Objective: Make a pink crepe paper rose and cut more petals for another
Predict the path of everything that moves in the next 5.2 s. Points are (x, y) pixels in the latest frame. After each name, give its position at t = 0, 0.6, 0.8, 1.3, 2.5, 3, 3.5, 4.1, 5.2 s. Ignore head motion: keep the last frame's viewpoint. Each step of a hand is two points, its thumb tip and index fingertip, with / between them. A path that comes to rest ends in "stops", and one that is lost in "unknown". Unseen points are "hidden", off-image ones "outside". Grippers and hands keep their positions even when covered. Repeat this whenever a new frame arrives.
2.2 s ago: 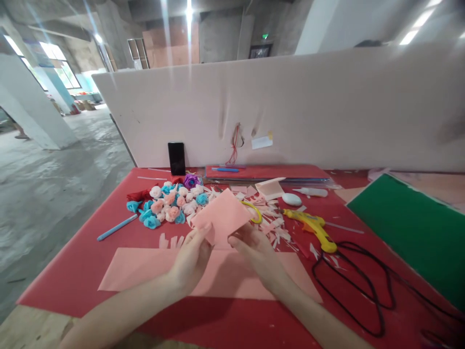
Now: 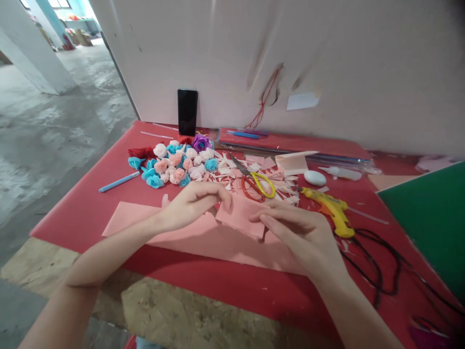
small folded pink crepe paper piece: (242, 215) (242, 218) (244, 225) (252, 246) (246, 244) (252, 228) (241, 217) (228, 180) (220, 174)
scissors with red and yellow handles: (251, 178) (251, 178) (251, 178) (251, 178) (251, 178) (251, 178) (251, 178) (250, 178) (279, 164)
left hand: (218, 197)/(230, 206) (240, 205)/(219, 215) (245, 215)/(216, 221) (251, 231)/(214, 225) (249, 233)/(236, 244) (246, 221)/(222, 232) (232, 202)/(241, 204) (227, 184)/(224, 184) (218, 179)/(216, 158)
right hand: (260, 216)/(251, 224) (260, 214)/(263, 230) (252, 215)/(258, 220) (253, 226)/(255, 241) (250, 225)/(253, 240) (253, 210)/(250, 222) (242, 199)/(240, 210) (261, 192)/(258, 184) (270, 186)/(268, 175)

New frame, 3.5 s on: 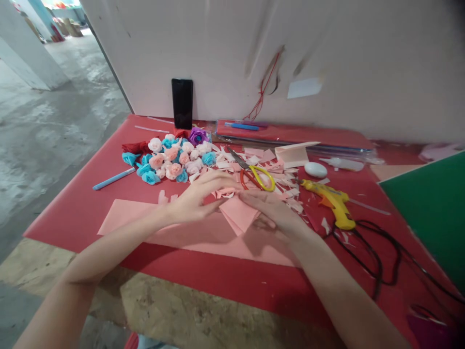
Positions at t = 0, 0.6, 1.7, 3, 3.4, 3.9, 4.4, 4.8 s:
small folded pink crepe paper piece: (238, 212) (225, 175) (217, 168) (245, 202) (244, 203) (238, 208) (235, 215) (231, 220)
scissors with red and yellow handles: (251, 171) (249, 171) (279, 156) (315, 186) (314, 186) (312, 186) (297, 193) (279, 194)
left hand: (229, 198)/(238, 199) (224, 179)/(221, 179) (215, 173)/(212, 151) (229, 204)/(246, 206) (231, 208)/(250, 210) (234, 211)/(247, 190) (233, 204)/(236, 206) (232, 204)/(237, 202)
right hand: (239, 194)/(237, 205) (260, 186)/(256, 177) (269, 179)/(267, 168) (258, 201)/(282, 183) (259, 200)/(279, 182) (257, 200)/(278, 182) (249, 205)/(268, 188) (242, 209)/(255, 191)

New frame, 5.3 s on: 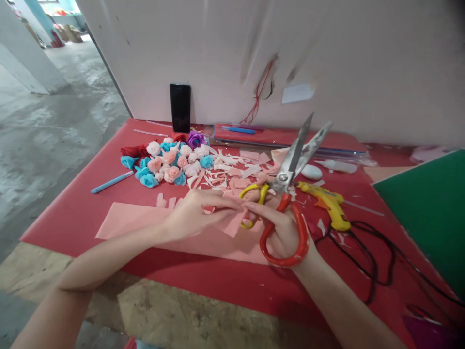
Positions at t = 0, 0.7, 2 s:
small folded pink crepe paper piece: (232, 216) (240, 215) (197, 164)
scissors with red and yellow handles: (281, 186) (290, 180) (237, 220)
left hand: (232, 210)/(242, 213) (230, 213)/(241, 203) (211, 175)/(197, 149)
right hand: (246, 200)/(252, 199) (255, 196)/(260, 196) (232, 240)/(224, 222)

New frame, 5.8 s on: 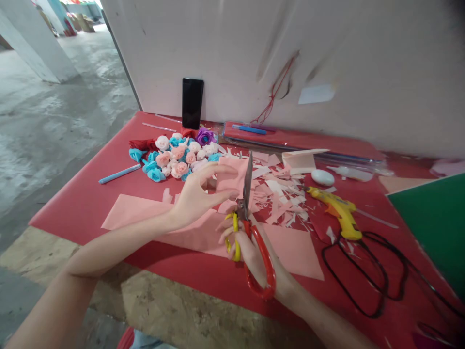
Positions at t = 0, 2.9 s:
left hand: (238, 191)/(237, 176) (234, 202)/(236, 188)

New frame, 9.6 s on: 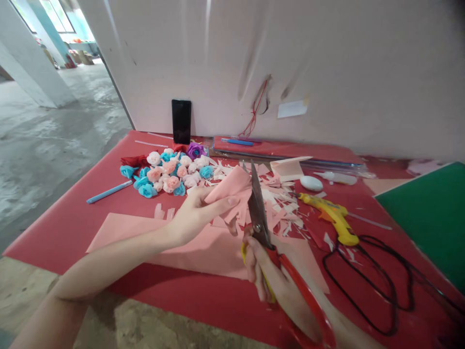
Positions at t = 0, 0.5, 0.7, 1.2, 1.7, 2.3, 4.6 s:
small folded pink crepe paper piece: (232, 192) (227, 185) (226, 185) (230, 189) (242, 210) (248, 240) (235, 200)
scissors with red and yellow handles: hidden (259, 235) (252, 227) (255, 228) (287, 201) (285, 213) (260, 241)
left hand: (240, 199)/(232, 226) (234, 192)/(229, 208) (232, 190)/(223, 205) (235, 196)/(225, 209) (230, 211)/(222, 220) (256, 251)/(242, 237) (240, 204)/(220, 217)

